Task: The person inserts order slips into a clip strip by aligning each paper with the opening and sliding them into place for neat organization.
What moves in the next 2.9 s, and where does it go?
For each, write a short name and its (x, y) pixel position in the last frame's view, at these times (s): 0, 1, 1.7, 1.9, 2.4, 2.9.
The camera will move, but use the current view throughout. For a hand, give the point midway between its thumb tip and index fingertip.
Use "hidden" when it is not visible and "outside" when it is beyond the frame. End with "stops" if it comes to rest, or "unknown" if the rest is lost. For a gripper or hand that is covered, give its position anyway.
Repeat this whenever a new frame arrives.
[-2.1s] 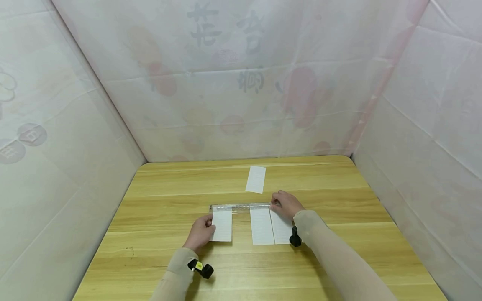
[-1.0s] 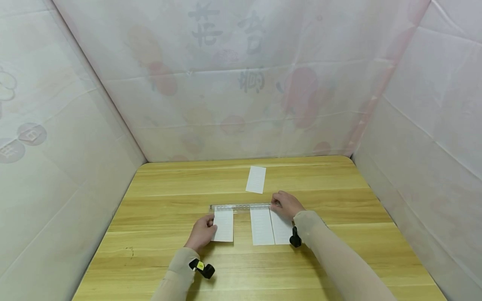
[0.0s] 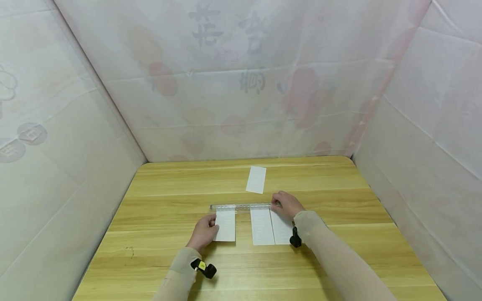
right hand: (279, 209) (279, 209) (278, 208) (274, 207) (267, 206) (270, 207)

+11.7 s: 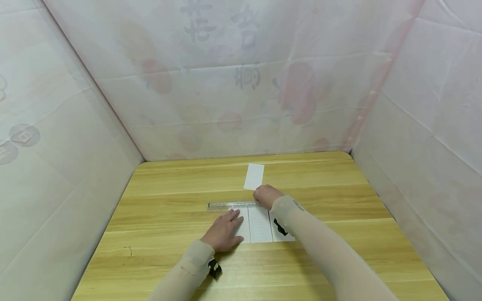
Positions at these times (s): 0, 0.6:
left hand: (250, 229) (247, 197)

